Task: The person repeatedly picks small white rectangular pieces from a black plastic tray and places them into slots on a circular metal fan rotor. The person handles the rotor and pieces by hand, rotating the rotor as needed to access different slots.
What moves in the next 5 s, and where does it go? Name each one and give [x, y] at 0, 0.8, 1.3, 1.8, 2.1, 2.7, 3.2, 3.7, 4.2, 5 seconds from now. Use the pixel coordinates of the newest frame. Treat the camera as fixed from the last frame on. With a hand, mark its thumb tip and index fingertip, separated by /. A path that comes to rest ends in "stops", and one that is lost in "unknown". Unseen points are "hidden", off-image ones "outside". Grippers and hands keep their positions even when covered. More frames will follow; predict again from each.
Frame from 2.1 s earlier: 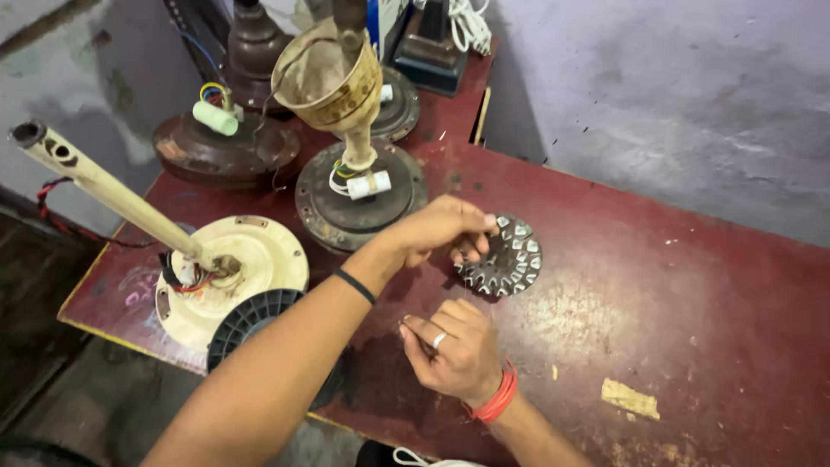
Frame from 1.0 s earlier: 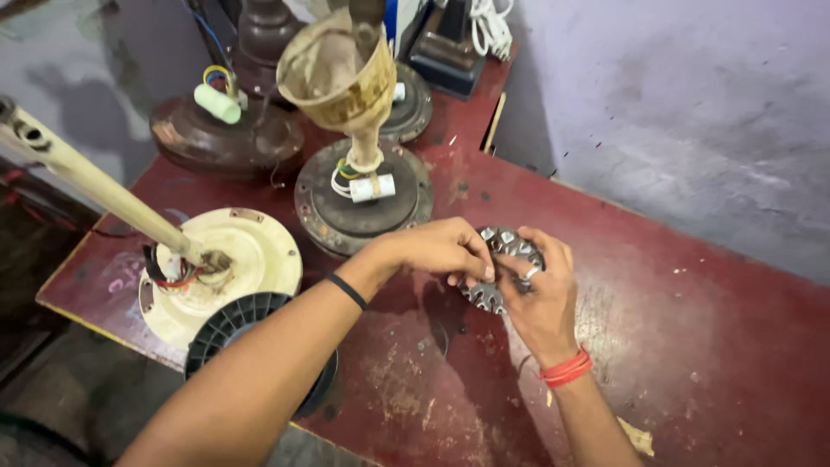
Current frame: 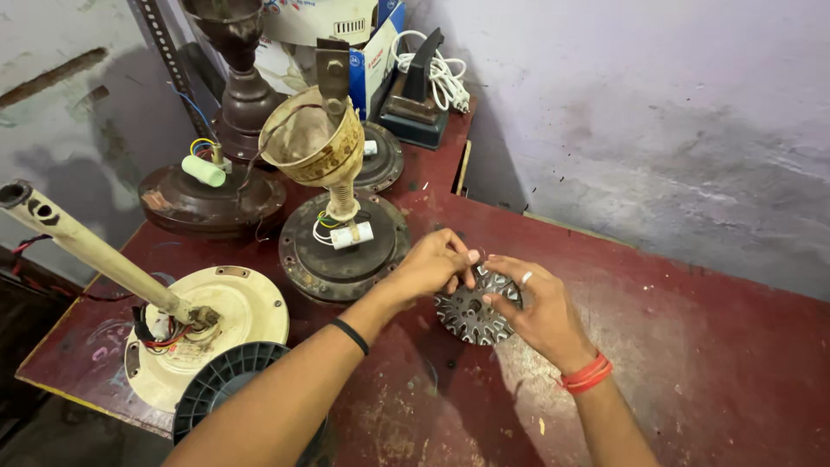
left hand: [475, 253]/[464, 255] [478, 262]/[474, 266] [477, 254]/[472, 251] [472, 262]/[471, 254] [472, 263]/[470, 258] [473, 269]/[471, 260] [469, 272]/[466, 266] [467, 264]/[462, 259] [466, 273]/[465, 277] [472, 289]/[476, 287]
right hand: [485, 298]/[490, 265] [501, 282]/[490, 261] [493, 282]/[487, 252] [494, 281]/[495, 257] [490, 283]/[492, 267] [506, 258]/[495, 276] [495, 264]/[489, 276] [494, 257]/[501, 283] [493, 258]/[504, 288] [492, 285]/[491, 255]

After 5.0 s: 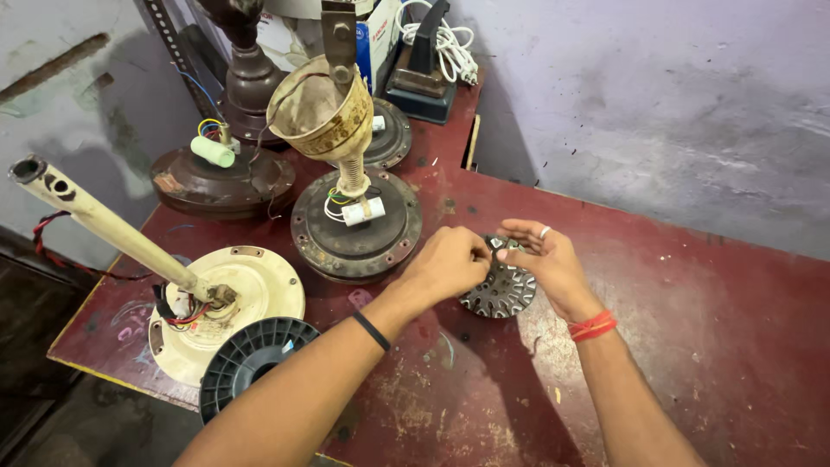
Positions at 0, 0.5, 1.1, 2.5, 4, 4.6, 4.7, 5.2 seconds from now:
left hand: [483, 261]/[487, 259] [486, 261]/[469, 276] [475, 282]/[465, 298] [484, 274]/[457, 292] [473, 279]/[475, 278] [458, 306]/[463, 319] [470, 277]/[470, 293] [481, 241]/[481, 255]
right hand: [504, 257]/[503, 227] [499, 261]/[496, 234] [495, 263]/[495, 238] [495, 260]/[509, 218] [503, 271]/[514, 224] [496, 276]/[493, 265] [496, 271]/[495, 262] [498, 271]/[514, 237]

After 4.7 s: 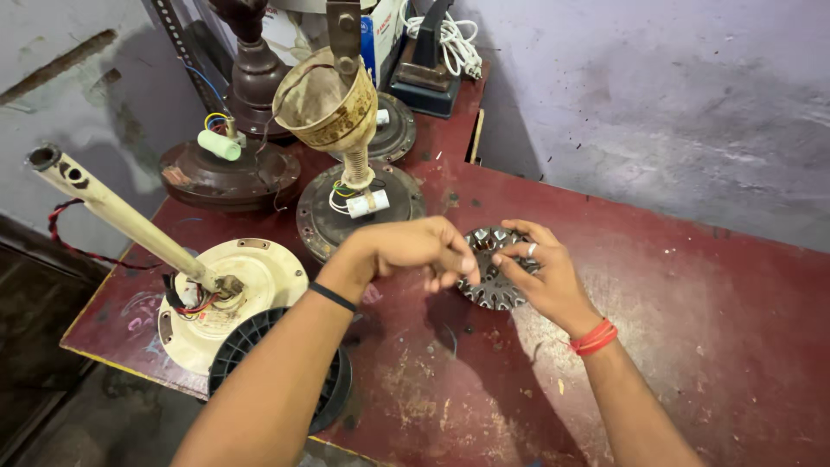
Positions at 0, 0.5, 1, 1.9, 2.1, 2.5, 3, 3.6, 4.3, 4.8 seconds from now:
black ribbed plastic spool: [278, 366] [278, 366] [278, 366] [273, 367] [295, 368] [299, 365] [295, 363] [278, 367] stops
left hand: [472, 268]/[472, 285] [484, 234]/[484, 248] [401, 252]/[358, 180] [346, 388]/[270, 306] [360, 425]/[323, 298] [355, 420]/[310, 296] [343, 428]/[334, 302] [338, 412]/[298, 303] [422, 327]/[396, 259] [485, 248]/[474, 252]
right hand: [498, 264]/[497, 255] [500, 263]/[516, 229] [430, 362]/[425, 350] [358, 364]/[339, 332] [363, 342]/[364, 331] [372, 367]/[362, 333] [376, 365]/[379, 343] [399, 330]/[403, 328] stops

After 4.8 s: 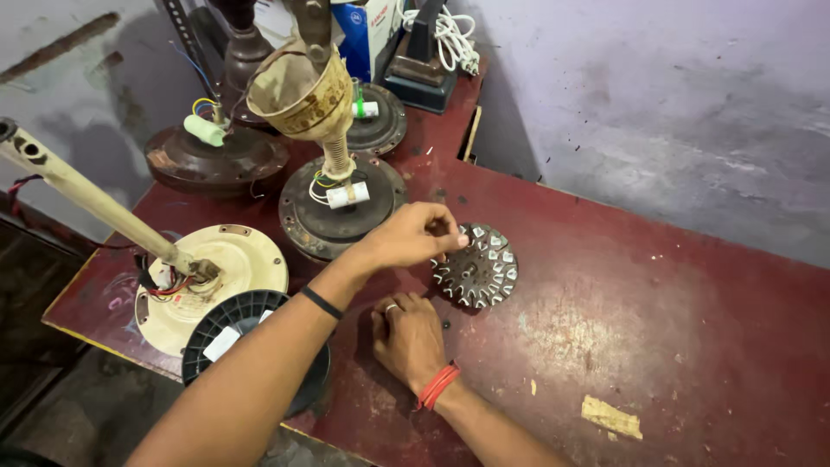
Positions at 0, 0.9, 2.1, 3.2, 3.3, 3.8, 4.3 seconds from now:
left hand: [464, 241]/[455, 245] [455, 237]/[459, 257] [462, 228]/[458, 248] [469, 232]/[458, 219] [469, 231]/[460, 222] [467, 230]/[463, 231] [469, 234]/[462, 230]
right hand: [378, 316]/[383, 316] [485, 245]/[487, 234] [484, 242]/[490, 232] [485, 253]/[485, 216] [485, 253]/[486, 216] [498, 235]/[491, 218] [504, 236]/[494, 222]

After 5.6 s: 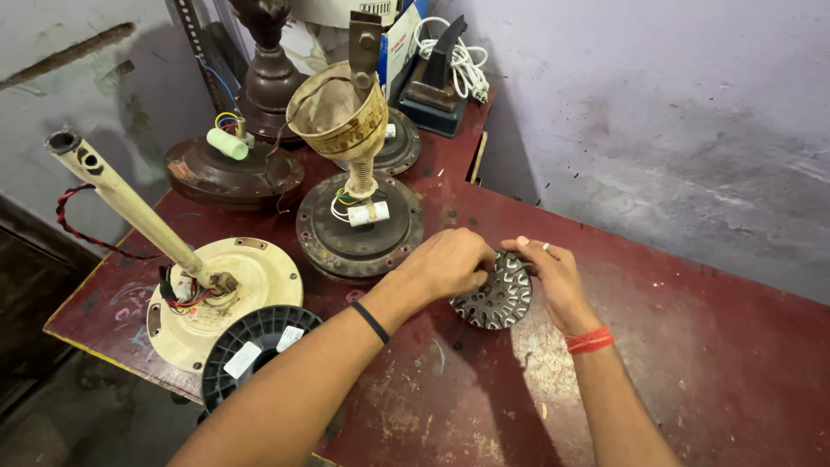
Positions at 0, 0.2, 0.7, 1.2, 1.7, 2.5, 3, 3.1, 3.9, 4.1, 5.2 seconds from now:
left hand: [481, 276]/[484, 270] [483, 278]/[484, 271] [475, 269]/[484, 266] [488, 267]/[494, 251] [490, 273]/[494, 264] [471, 287]/[475, 285] [477, 294]/[472, 287] [484, 285]/[469, 275] [480, 283]/[469, 280] [472, 287]/[465, 284] [476, 302]/[457, 295]
right hand: [524, 242]/[505, 247] [524, 236]/[506, 246] [506, 241]/[501, 247] [506, 244]/[496, 247] [507, 247]/[502, 243] [512, 259]/[492, 253] [500, 265]/[503, 246] [497, 271]/[498, 252] [495, 269]/[501, 249] [493, 276]/[497, 255] [489, 271]/[493, 261]

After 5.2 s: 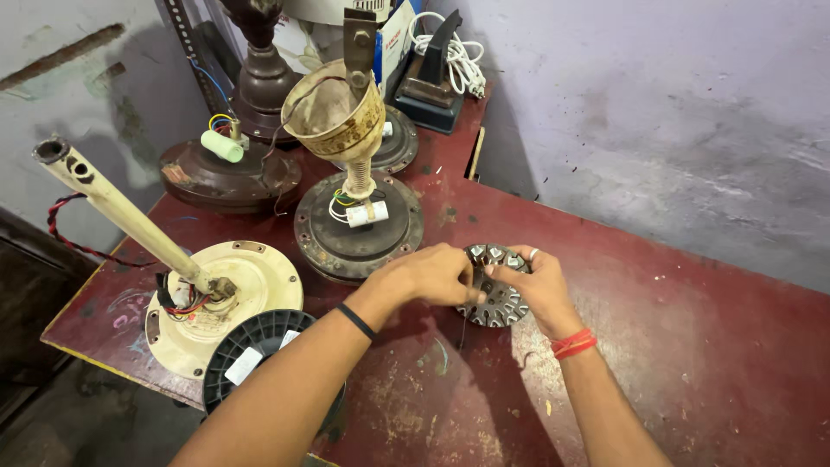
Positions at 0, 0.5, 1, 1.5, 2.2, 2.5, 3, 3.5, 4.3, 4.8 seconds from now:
left hand: [478, 301]/[458, 293] [476, 294]/[471, 291] [465, 307]/[461, 302] [456, 313]/[452, 312] [463, 323]/[451, 313] [486, 261]/[483, 223] [484, 266]/[490, 235] [484, 278]/[490, 246] [480, 279]/[484, 251] [476, 264]/[484, 254]
right hand: [491, 269]/[494, 259] [495, 272]/[495, 269] [499, 280]/[497, 269] [498, 271]/[501, 266] [492, 277]/[495, 263] [498, 272]/[496, 263] [492, 280]/[499, 275] [491, 276]/[494, 267] [490, 278]/[490, 263] [479, 294]/[492, 288]

